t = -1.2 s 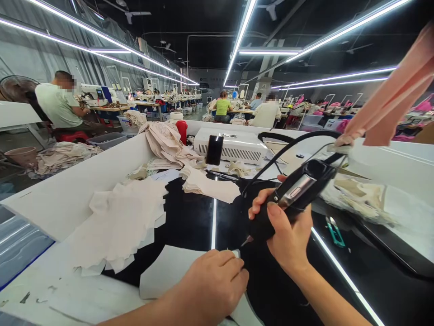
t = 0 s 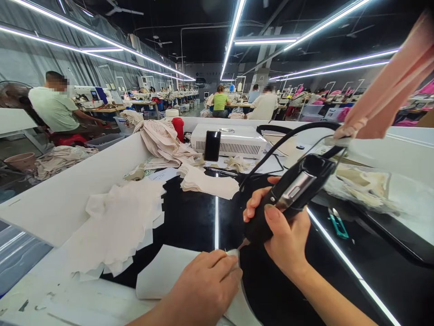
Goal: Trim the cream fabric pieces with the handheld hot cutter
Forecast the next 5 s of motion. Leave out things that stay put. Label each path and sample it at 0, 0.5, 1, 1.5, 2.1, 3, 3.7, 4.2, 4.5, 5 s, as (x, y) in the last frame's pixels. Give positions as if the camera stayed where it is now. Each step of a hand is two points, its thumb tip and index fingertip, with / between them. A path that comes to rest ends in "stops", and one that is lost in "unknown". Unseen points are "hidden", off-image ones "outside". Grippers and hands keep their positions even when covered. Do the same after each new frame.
black handheld hot cutter: (290, 196) (290, 196) (291, 193) (290, 195) (280, 197) (313, 206) (298, 201) (293, 200) (306, 203) (303, 210)
cream fabric piece: (190, 281) (190, 280) (191, 281) (190, 280) (190, 280) (179, 250) stops
left hand: (236, 273)/(241, 272) (233, 273)/(242, 269) (233, 273)/(241, 267) (233, 271)/(240, 268) (234, 273)/(239, 268) (229, 272)/(232, 263) stops
right hand: (263, 203)/(270, 185) (260, 200)/(266, 186) (262, 199)/(270, 185) (258, 199)/(267, 187) (249, 200)/(259, 189) (279, 212)/(281, 192) (268, 207)/(273, 190) (262, 205)/(268, 190) (272, 209)/(277, 192) (268, 213)/(274, 196)

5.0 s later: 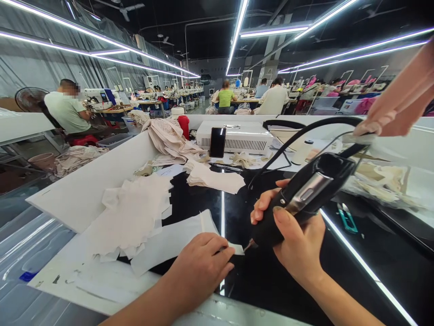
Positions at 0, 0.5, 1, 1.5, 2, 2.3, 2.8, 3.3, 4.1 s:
black handheld hot cutter: (304, 199) (313, 200) (286, 190) (303, 190) (297, 196) (298, 199) (309, 200) (304, 200) (282, 181)
cream fabric piece: (186, 238) (188, 237) (189, 239) (189, 238) (186, 238) (186, 238) (187, 237) (186, 238) (205, 260)
left hand: (233, 260)/(235, 254) (226, 263)/(230, 258) (228, 265)/(232, 259) (226, 263)/(232, 259) (224, 262)/(230, 258) (223, 263)/(230, 259) (224, 262)/(230, 258) (214, 255)/(222, 250) (216, 237)/(222, 234)
right hand: (269, 203)/(277, 188) (275, 202)/(285, 188) (254, 195)/(265, 183) (265, 194)/(277, 182) (262, 196)/(273, 186) (264, 202)/(273, 188) (270, 205)/(278, 190) (268, 204)/(278, 190) (252, 184)/(264, 185)

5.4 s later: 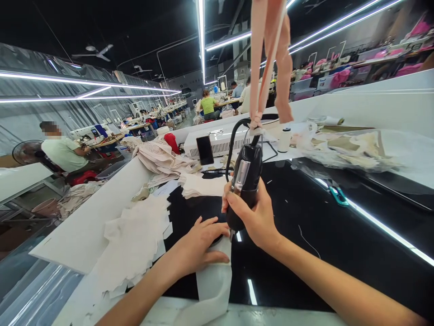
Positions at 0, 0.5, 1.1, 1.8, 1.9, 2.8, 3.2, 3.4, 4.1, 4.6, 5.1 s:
black handheld hot cutter: (245, 184) (244, 184) (245, 193) (255, 188) (258, 187) (286, 202) (287, 202) (282, 200) (236, 180) (235, 182) (241, 187)
cream fabric piece: (214, 278) (214, 279) (215, 283) (217, 276) (215, 268) (221, 274) (219, 276) (220, 277) stops
left hand: (228, 263)/(229, 242) (228, 265)/(230, 242) (229, 266)/(235, 239) (211, 270)/(225, 266) (206, 266)/(225, 270) (217, 245)/(226, 245) (217, 249)/(224, 249) (216, 251)/(226, 251) stops
right hand: (222, 191)/(233, 186) (222, 193)/(232, 188) (220, 205)/(227, 192) (230, 198)/(240, 190) (232, 197)/(241, 187) (255, 212)/(261, 197) (257, 215)/(263, 198) (252, 211)/(260, 194) (215, 190)/(224, 181) (214, 192)/(223, 181) (218, 196)/(227, 187)

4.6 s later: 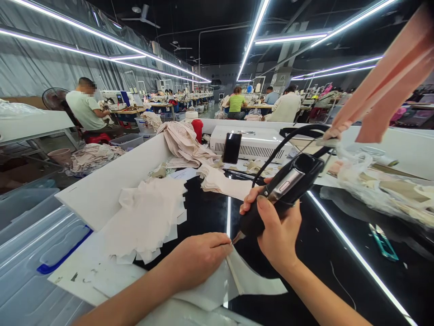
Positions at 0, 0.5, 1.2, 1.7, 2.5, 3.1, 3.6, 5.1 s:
black handheld hot cutter: (283, 191) (290, 199) (296, 200) (288, 200) (316, 208) (341, 231) (304, 217) (309, 200)
cream fabric piece: (221, 281) (221, 280) (221, 278) (219, 280) (221, 280) (220, 273) (222, 272) (215, 278)
left hand: (223, 252)/(231, 253) (223, 252)/(232, 254) (235, 263)/(236, 264) (229, 267)/(237, 267) (228, 267)/(236, 267) (239, 279)/(246, 282) (235, 280)/(247, 282) (216, 243)/(224, 244)
right hand: (252, 195)/(264, 185) (257, 200)/(269, 194) (269, 205)/(281, 197) (261, 206)/(274, 202) (284, 211)/(296, 199) (304, 235)/(324, 223) (280, 221)/(299, 217) (288, 206)/(298, 204)

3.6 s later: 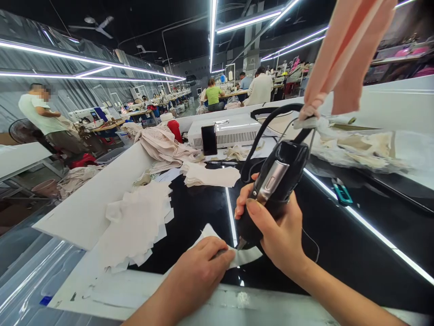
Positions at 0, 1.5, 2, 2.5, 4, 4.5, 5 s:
black handheld hot cutter: (273, 188) (277, 172) (299, 166) (324, 159) stops
cream fabric piece: (214, 255) (210, 263) (213, 254) (208, 255) (201, 213) (213, 176) (213, 180)
left hand: (225, 259)/(237, 257) (207, 231)/(215, 231) (221, 232)/(222, 237) (214, 221)/(211, 215) (183, 175)/(177, 193) (193, 155)/(189, 155) (193, 168)/(189, 168)
right hand: (240, 197)/(255, 189) (247, 182)/(260, 178) unknown

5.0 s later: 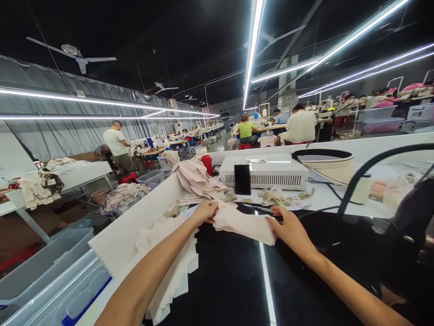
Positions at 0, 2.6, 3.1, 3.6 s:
cream fabric piece: (244, 223) (235, 229) stops
cream fabric piece: hidden (204, 310) (209, 317) (204, 322)
left hand: (222, 205)/(219, 203) (222, 264)/(203, 280) (226, 269)/(204, 285) (219, 269)/(198, 282)
right hand: (265, 215)/(267, 210) outside outside outside

